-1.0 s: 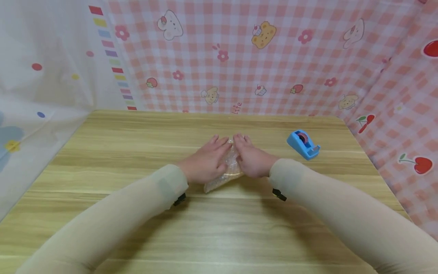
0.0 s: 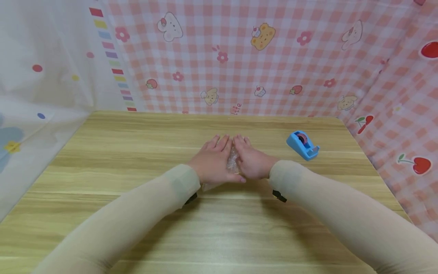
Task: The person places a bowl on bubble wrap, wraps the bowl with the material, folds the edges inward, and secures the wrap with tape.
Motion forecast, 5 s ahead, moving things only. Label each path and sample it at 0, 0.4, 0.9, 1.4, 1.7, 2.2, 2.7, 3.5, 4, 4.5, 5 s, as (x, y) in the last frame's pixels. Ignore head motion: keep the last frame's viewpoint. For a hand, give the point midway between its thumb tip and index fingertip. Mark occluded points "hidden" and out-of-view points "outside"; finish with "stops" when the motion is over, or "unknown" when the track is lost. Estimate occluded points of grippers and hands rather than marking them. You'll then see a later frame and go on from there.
small bowl wrapped in bubble wrap: (233, 161) (234, 160) (236, 159) (237, 159) (239, 159) stops
right hand: (233, 146) (235, 150) (237, 152) (241, 156) (250, 157) (270, 148) (303, 136) (305, 143) (301, 145) (296, 145) (297, 143)

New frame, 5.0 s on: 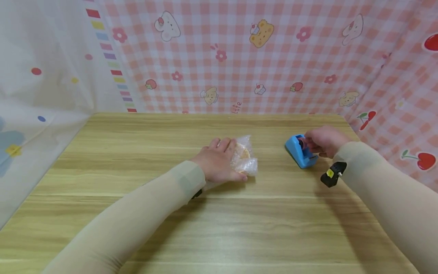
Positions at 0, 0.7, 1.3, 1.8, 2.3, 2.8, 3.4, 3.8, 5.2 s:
blue tape dispenser: (300, 151) (302, 157) (303, 158) (305, 162) (301, 164) (297, 168) (292, 167) (292, 161) (295, 156)
right hand: (298, 141) (300, 147) (301, 155) (303, 162) (301, 163) (300, 165) (300, 163) (302, 162) (294, 168)

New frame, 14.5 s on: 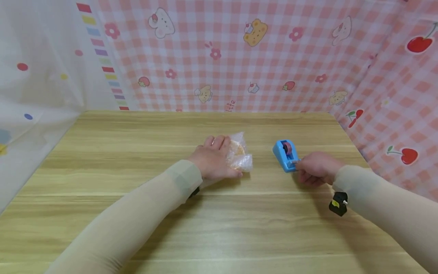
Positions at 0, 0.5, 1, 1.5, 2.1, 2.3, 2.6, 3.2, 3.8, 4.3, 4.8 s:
blue tape dispenser: (286, 155) (284, 156) (283, 157) (282, 158) (281, 157) (282, 157) (282, 156) (282, 157) (282, 159) (257, 141) (257, 141)
piece of clear tape: hidden hidden hidden hidden hidden hidden hidden hidden (299, 159) (302, 147) (268, 145)
right hand: (294, 172) (293, 170) (296, 169) (297, 168) (295, 170) (295, 169) (297, 169) (298, 169) (299, 170) (298, 152) (268, 155)

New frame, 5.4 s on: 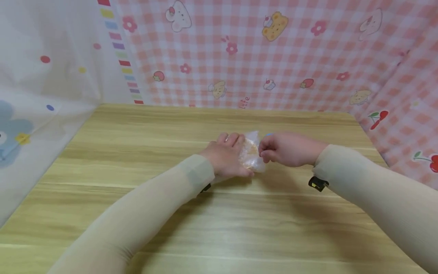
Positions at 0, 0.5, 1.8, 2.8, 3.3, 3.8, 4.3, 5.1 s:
piece of clear tape: (259, 155) (249, 149) hidden hidden hidden hidden hidden hidden
right hand: (259, 157) (249, 153) (248, 152) (247, 150) (254, 151) (257, 145) (262, 152) (265, 154)

